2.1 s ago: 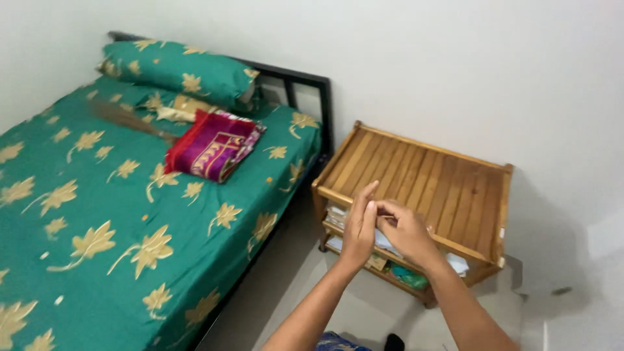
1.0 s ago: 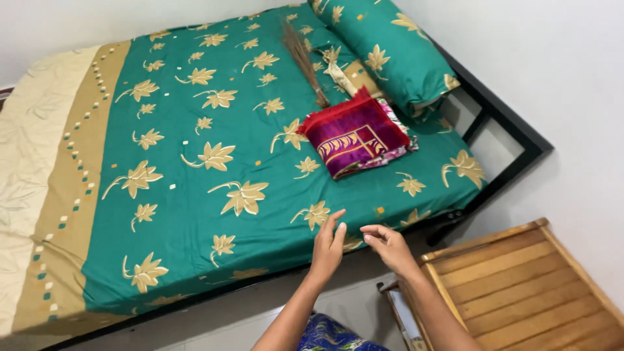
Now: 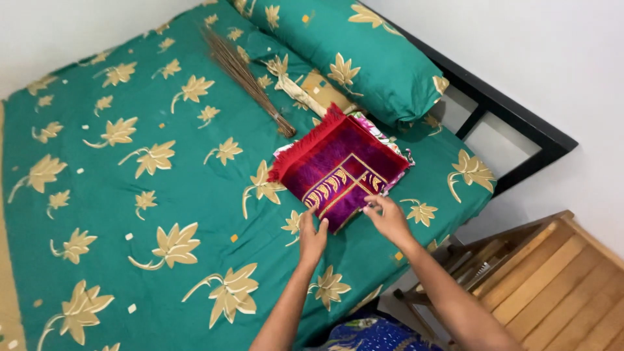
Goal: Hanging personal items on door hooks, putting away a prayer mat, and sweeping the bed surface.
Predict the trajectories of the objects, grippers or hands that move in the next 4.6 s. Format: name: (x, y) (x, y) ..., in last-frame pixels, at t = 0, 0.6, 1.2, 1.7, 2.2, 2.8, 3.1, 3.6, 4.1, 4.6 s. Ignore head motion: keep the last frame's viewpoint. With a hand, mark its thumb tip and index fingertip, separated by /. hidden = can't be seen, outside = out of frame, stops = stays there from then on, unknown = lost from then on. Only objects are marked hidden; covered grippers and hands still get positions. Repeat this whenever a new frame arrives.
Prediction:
folded red and purple prayer mat bundle: (338, 170) (341, 167) (349, 168) (367, 214) (406, 239) (558, 271) (573, 282) (571, 251) (569, 254) (557, 285)
left hand: (326, 219)/(315, 206) (329, 206)/(305, 200) (329, 195)/(311, 197) (332, 231)/(323, 226) (361, 240)/(353, 228) (497, 245)/(491, 228) (519, 249)/(513, 236) (506, 227)/(500, 203) (495, 240)/(493, 212) (460, 270)/(452, 247)
right hand: (365, 210)/(365, 199) (374, 162)/(395, 137) (380, 168)/(385, 156) (401, 228)/(399, 226) (443, 267)/(442, 258) (583, 318)/(578, 316) (596, 323)/(591, 324) (590, 292)/(588, 294) (582, 285)/outside (533, 299)/(589, 308)

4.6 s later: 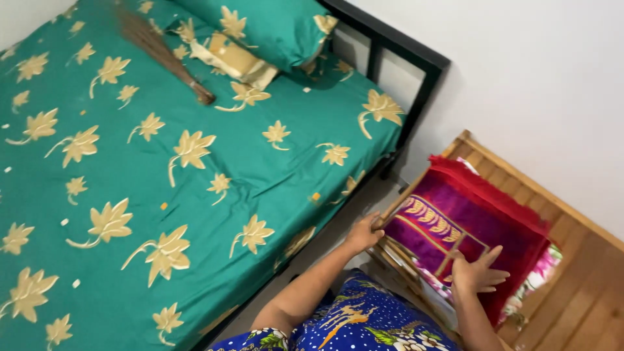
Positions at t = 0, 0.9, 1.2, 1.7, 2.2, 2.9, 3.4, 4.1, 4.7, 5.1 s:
folded red and purple prayer mat bundle: (466, 232) (409, 250) stops
brown stick hand broom: (166, 57) (166, 57) (166, 57) (166, 57) (166, 57) (173, 63) (209, 108) (221, 186) (283, 162) (206, 260)
left hand: (383, 234)/(378, 212) (229, 264)/(216, 250) (202, 268)/(185, 258) (196, 235)/(172, 230) (194, 209)/(172, 199) (195, 214)/(176, 201) (191, 212)/(172, 198) (177, 278)/(160, 265) (183, 332)/(162, 313) (183, 333)/(159, 321)
right hand: (455, 248)/(505, 248) (292, 252)/(293, 238) (271, 230)/(271, 219) (262, 191)/(260, 182) (245, 148)/(245, 137) (216, 106)/(215, 88) (264, 157)/(271, 148) (308, 248)/(303, 224) (329, 247)/(336, 236) (301, 309)/(298, 300)

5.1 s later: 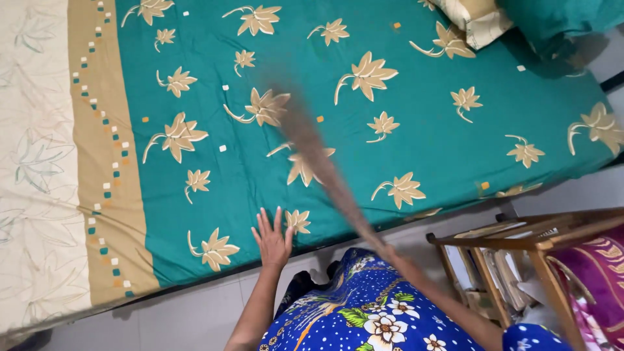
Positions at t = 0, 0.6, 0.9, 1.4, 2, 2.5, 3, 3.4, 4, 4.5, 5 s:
brown stick hand broom: (327, 175) (406, 120) (270, 195) (332, 113) (112, 250) (241, 126) (69, 228) (158, 94) (146, 133) (83, 169) (162, 142)
left hand: (294, 227)/(279, 207) (280, 256)/(260, 240) (269, 275)/(245, 263) (237, 294)/(212, 287) (137, 322)/(109, 314) (107, 319)/(82, 312) (82, 295)/(53, 293) (70, 282)/(63, 265) (52, 286)/(57, 279) (32, 289)/(28, 278) (19, 294)/(24, 289)
right hand: (386, 260)/(384, 251) (410, 212)/(419, 202) (349, 253)/(343, 238) (354, 204)/(361, 191) (221, 292)/(213, 272) (255, 208)/(262, 199) (170, 260)/(164, 245) (184, 168)/(191, 157) (183, 218)/(193, 204) (142, 251)/(148, 235) (181, 240)/(195, 225)

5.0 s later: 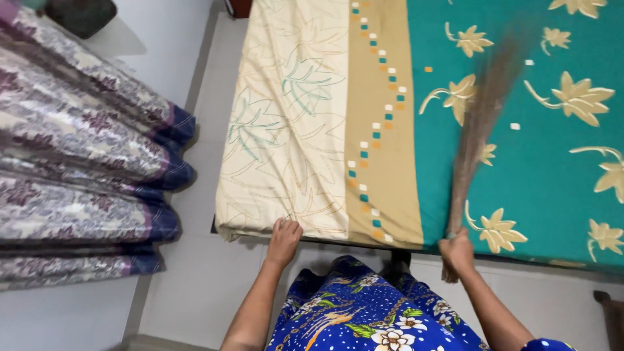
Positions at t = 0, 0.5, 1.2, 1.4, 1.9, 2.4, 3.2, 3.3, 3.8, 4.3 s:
brown stick hand broom: (478, 137) (337, 132) (348, 99) (282, 119) (394, 96) (344, 154) (379, 160) (352, 156) (334, 150) (374, 119)
left hand: (295, 236)/(300, 233) (290, 231)/(287, 226) (247, 187)/(241, 178) (242, 183)/(229, 173) (238, 179)/(231, 181) (230, 189)/(226, 191) (229, 214)/(231, 212) (228, 217)/(231, 215) (227, 208)/(226, 206) (248, 149)/(245, 136)
right hand: (443, 239)/(460, 230) (385, 237)/(389, 219) (360, 189)/(365, 180) (323, 199)/(327, 181) (369, 181)/(383, 178) (310, 246)/(324, 239) (327, 239)/(345, 235) (310, 244)/(325, 237) (305, 240)/(321, 227) (332, 187)/(354, 175)

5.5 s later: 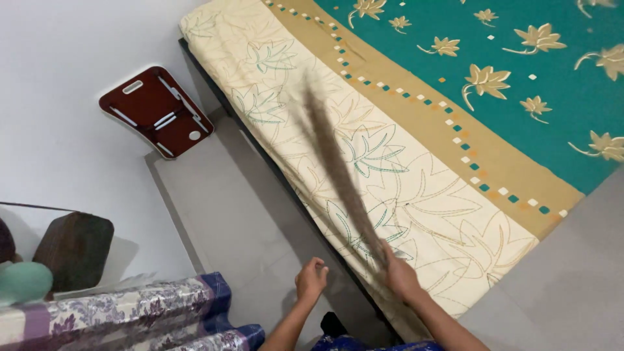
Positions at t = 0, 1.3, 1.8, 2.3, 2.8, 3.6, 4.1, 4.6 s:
brown stick hand broom: (341, 180) (385, 112) (393, 105) (327, 90) (330, 97) (399, 121) (242, 67) (361, 49)
left hand: (327, 268)/(321, 262) (264, 217)/(260, 211) (260, 185)/(256, 179) (265, 155)/(264, 147) (239, 138)/(238, 131) (224, 118)/(222, 109) (228, 83)/(226, 71) (238, 75)/(237, 61)
right hand: (389, 269)/(387, 237) (365, 200)/(389, 183) (368, 177)/(387, 158) (331, 176)/(346, 149) (310, 161)/(327, 142) (351, 151)/(376, 151) (259, 122)/(263, 105) (320, 100)/(342, 92)

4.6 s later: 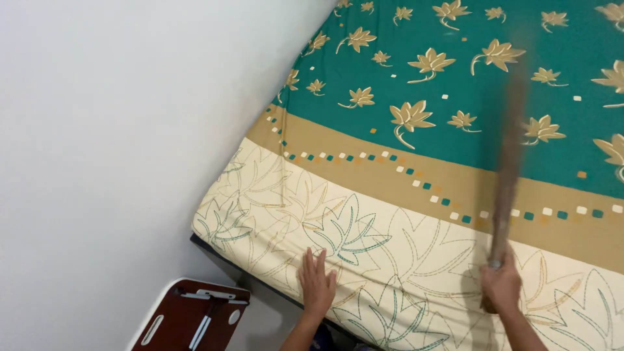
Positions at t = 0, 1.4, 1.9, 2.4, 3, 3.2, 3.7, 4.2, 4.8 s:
brown stick hand broom: (508, 175) (525, 161) (407, 73) (385, 43) (381, 53) (326, 72) (430, 35) (328, 46) (362, 66)
left hand: (334, 269)/(322, 248) (304, 172)/(302, 155) (323, 162)/(322, 146) (311, 156)/(307, 142) (319, 157)/(314, 145) (320, 157)/(315, 145) unknown
right hand: (483, 265)/(507, 240) (450, 215)/(473, 213) (391, 125)/(399, 115) (387, 111)/(397, 90) (380, 105)/(388, 92) (343, 125)/(345, 111) (400, 87)/(415, 78) (346, 86)/(346, 72) (355, 127)/(366, 107)

